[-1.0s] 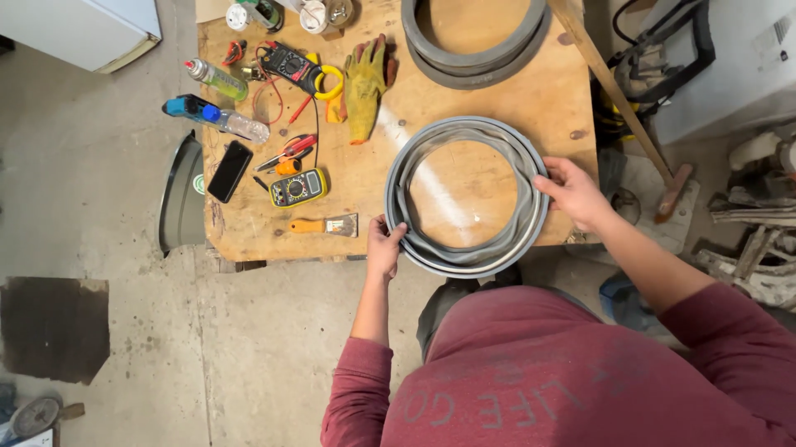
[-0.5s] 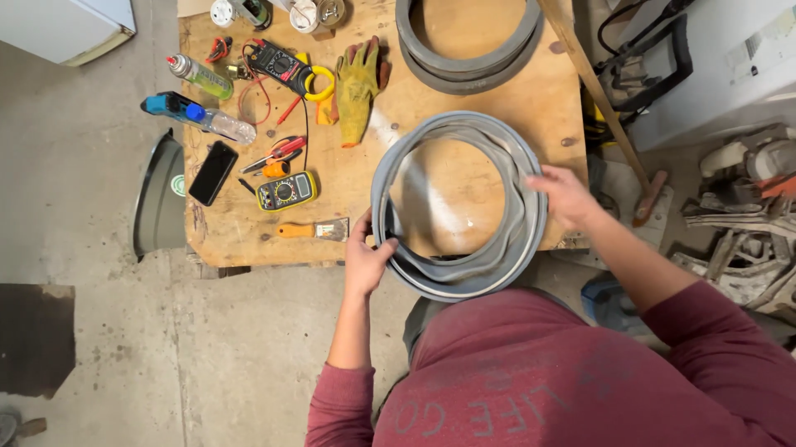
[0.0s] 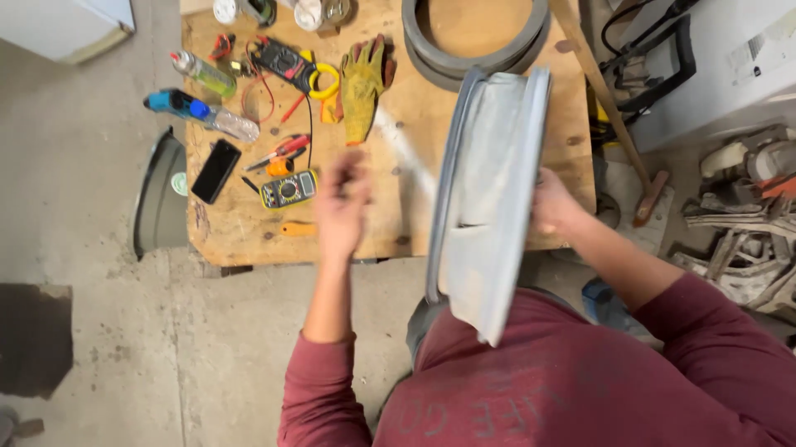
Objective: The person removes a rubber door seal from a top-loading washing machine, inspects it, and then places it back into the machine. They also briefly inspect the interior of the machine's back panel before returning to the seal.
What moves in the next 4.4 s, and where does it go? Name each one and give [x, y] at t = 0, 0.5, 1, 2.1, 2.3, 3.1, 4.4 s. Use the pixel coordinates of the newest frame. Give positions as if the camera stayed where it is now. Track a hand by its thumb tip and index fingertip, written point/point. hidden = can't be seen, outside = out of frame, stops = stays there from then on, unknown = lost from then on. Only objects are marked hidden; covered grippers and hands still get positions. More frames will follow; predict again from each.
light gray rubber door seal: [488, 205] [462, 272] [461, 271] [477, 292] [473, 299] [394, 329] [362, 349]
left hand: [391, 205]/[388, 175] [447, 197]/[446, 185] [436, 191]/[440, 184] [437, 208]/[448, 199] [429, 218]/[441, 206] [340, 273]/[352, 258] [279, 354]/[295, 324]
right hand: [511, 184]/[503, 174] [477, 181]/[472, 171] [480, 178]/[475, 172] [500, 220]/[491, 212] [495, 228]/[491, 223] [377, 277]/[363, 271] [339, 308]/[328, 305]

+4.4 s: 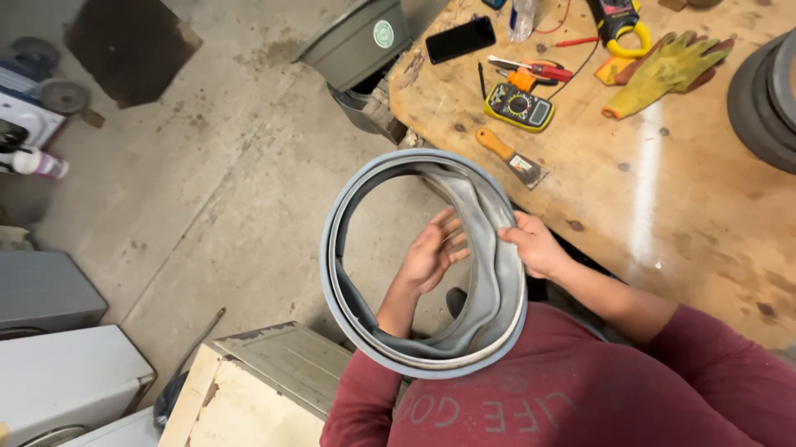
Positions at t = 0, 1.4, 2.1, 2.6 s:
light gray rubber door seal: [488, 279] [483, 253] [387, 218] [274, 159]
left hand: [430, 225]/[452, 215] [289, 287]/[304, 247] [201, 237]/[226, 206] [129, 212]/[164, 214]
right hand: [499, 232]/[489, 222] [492, 205]/[490, 211] [402, 188]/[398, 189] [283, 135]/[280, 134]

